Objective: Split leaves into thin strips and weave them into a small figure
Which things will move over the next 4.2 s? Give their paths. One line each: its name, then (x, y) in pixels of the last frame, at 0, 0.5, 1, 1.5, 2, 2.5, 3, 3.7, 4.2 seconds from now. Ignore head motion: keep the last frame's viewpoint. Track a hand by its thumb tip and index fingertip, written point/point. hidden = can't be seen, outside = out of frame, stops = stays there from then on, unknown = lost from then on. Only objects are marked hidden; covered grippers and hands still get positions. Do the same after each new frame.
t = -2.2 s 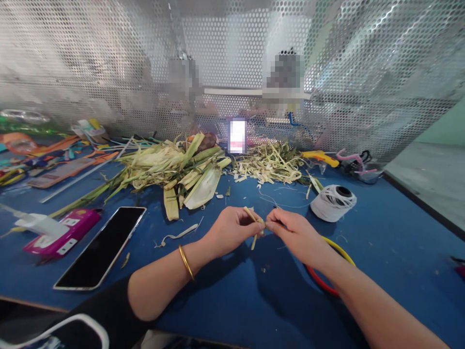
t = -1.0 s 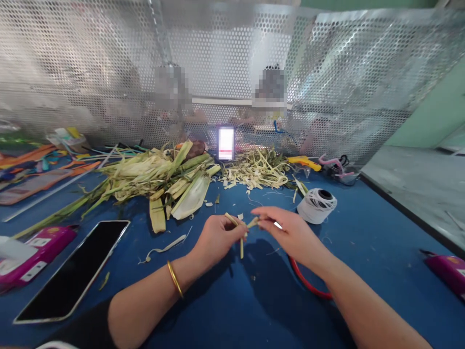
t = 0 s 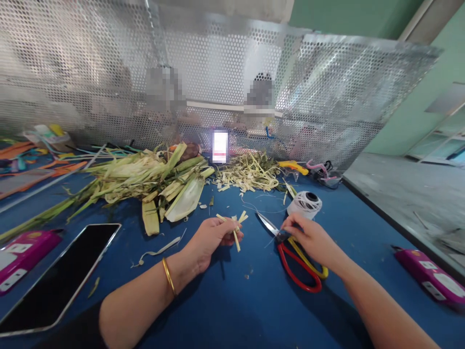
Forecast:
small woven leaf figure: (234, 226) (230, 218) (230, 222) (240, 238) (229, 216) (239, 235) (227, 216) (234, 221) (237, 235)
short piece of white thread: (275, 238) (244, 212) (243, 221) (243, 229) (235, 219) (242, 224) hidden hidden (241, 225)
left hand: (241, 223)/(241, 229) (235, 213)/(238, 218) (238, 220)/(234, 225) (250, 238)/(246, 243) (232, 213)/(232, 221) (245, 234)/(243, 240) (231, 214)/(230, 217) (242, 220)/(234, 219) (244, 234)/(237, 232)
right hand: (285, 227)/(288, 233) (242, 210)/(249, 213) (247, 219)/(246, 220) (246, 222)/(247, 228) (236, 220)/(238, 228) (245, 220)/(242, 225) (237, 226)/(231, 231) (238, 219)/(238, 224) (243, 218)/(243, 225)

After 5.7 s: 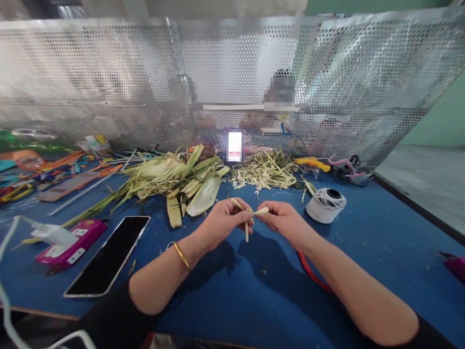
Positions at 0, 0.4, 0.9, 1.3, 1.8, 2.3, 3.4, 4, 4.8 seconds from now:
small woven leaf figure: (248, 215) (245, 214) (248, 213) (249, 214) (251, 221) (254, 241) (248, 241) (250, 244) (250, 243)
left hand: (257, 213)/(250, 214) (250, 215)/(247, 216) (253, 211)/(248, 212) (246, 219)/(250, 221) (244, 227)/(244, 230) (257, 239)/(249, 242) (244, 226)/(240, 231) (253, 230)/(253, 232) (253, 228)/(252, 233)
right hand: (254, 213)/(258, 220) (254, 217)/(252, 224) (251, 214)/(256, 222) (258, 217)/(258, 225) (257, 223)/(257, 228) (259, 228)/(255, 233) (257, 232)/(246, 232) (259, 233)/(249, 231) (258, 224)/(251, 220)

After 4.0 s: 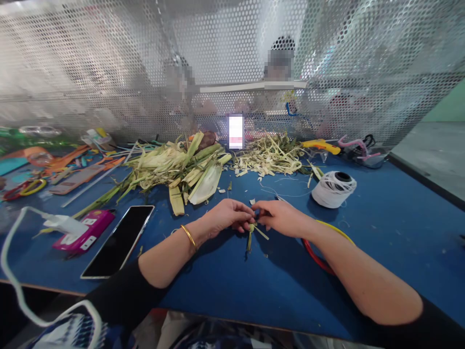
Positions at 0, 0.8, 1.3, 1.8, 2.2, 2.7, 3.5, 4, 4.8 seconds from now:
small woven leaf figure: (252, 230) (252, 230) (252, 229) (251, 228) (249, 227) (243, 227) (246, 223) (243, 218) (242, 225)
short piece of white thread: (254, 214) (254, 209) (254, 211) hidden hidden hidden hidden (247, 212) (245, 208)
left hand: (255, 217)/(255, 219) (255, 215)/(254, 220) (254, 213)/(252, 214) (254, 215)/(252, 213) (250, 216)/(250, 214) (245, 209)/(244, 211) (247, 210)/(248, 213) (236, 208)/(236, 213) (248, 207)/(240, 212)
right hand: (261, 220)/(251, 217) (260, 210)/(253, 207) (256, 214)/(257, 218) (258, 220)/(256, 220) (261, 213)/(248, 205) (258, 213)/(246, 208) (253, 211)/(253, 214) (260, 216)/(260, 219) (247, 213)/(253, 219)

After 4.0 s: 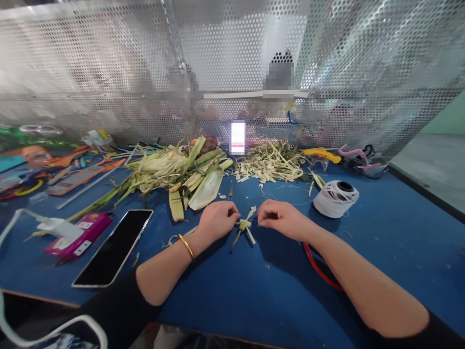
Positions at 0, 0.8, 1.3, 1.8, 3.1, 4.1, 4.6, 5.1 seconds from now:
small woven leaf figure: (244, 226) (244, 233) (243, 235) (244, 234) (245, 217) (238, 209) (234, 203) (245, 179)
red and yellow handled scissors: (310, 254) (310, 254) (310, 254) (310, 254) (310, 254) (310, 254) (315, 238) (291, 179)
left hand: (238, 215)/(237, 220) (250, 214)/(242, 219) (248, 217)/(241, 222) (249, 212)/(244, 215) (248, 219)/(250, 222) (241, 211)/(241, 218) (243, 199)/(243, 205) (253, 176)/(248, 180)
right hand: (262, 224)/(262, 228) (249, 221)/(255, 227) (249, 223)/(256, 229) (245, 222)/(245, 219) (255, 204)/(257, 207) (286, 215)/(285, 211) (329, 256)/(315, 230) (269, 197)/(273, 192)

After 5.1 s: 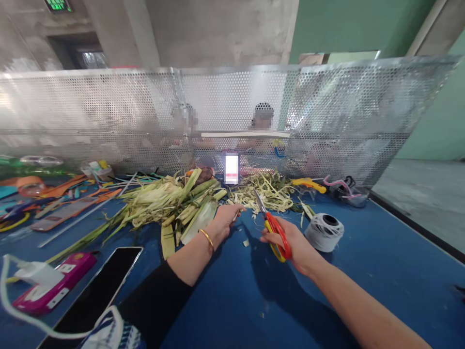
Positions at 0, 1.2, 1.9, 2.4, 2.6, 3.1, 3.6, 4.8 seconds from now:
small woven leaf figure: (238, 210) (237, 213) (241, 217) (243, 210) (246, 209) (256, 214) (253, 206) (253, 209)
red and yellow handled scissors: (271, 228) (272, 230) (276, 233) (285, 216) (288, 219) (301, 234) (302, 241) (301, 242)
left hand: (246, 208)/(241, 212) (243, 206)/(245, 212) (249, 211)/(249, 215) (247, 203)/(249, 209) (252, 205)/(247, 209) (262, 211)/(262, 215) (259, 213)/(255, 209) (255, 215)/(253, 211)
right hand: (260, 232)/(265, 225) (264, 227)/(264, 236) (256, 235)/(260, 238) (277, 218)/(271, 218) (288, 231)/(282, 216) (291, 239)/(293, 223) (290, 249)/(287, 232) (291, 252)/(287, 241)

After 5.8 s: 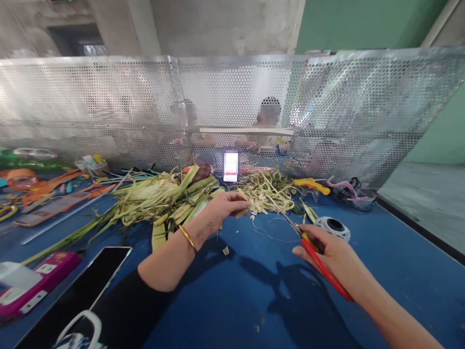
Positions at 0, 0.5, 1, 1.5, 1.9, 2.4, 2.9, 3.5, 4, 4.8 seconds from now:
small woven leaf figure: (249, 207) (251, 205) (254, 206) (254, 205) (258, 204) (258, 205) (255, 203) (257, 207) (257, 209) (260, 209)
red and yellow handled scissors: (308, 245) (302, 248) (298, 249) (304, 243) (297, 244) (296, 241) (292, 249) (291, 247) (290, 249) (304, 240)
left hand: (252, 206)/(248, 206) (251, 200)/(246, 200) (252, 202)/(249, 198) (252, 200)/(248, 197) (250, 196)/(248, 198) (250, 198)/(251, 199) (255, 200)/(249, 195) (260, 205)/(255, 203) (260, 206)/(254, 204) (256, 206)/(254, 201)
right hand: (292, 246)/(292, 231) (288, 251)/(287, 231) (287, 251)/(284, 235) (289, 246)/(291, 227) (285, 247)/(284, 230) (286, 245)/(287, 228) (277, 251)/(280, 234) (275, 250)/(278, 235) (277, 250)/(278, 240) (286, 239)/(288, 226)

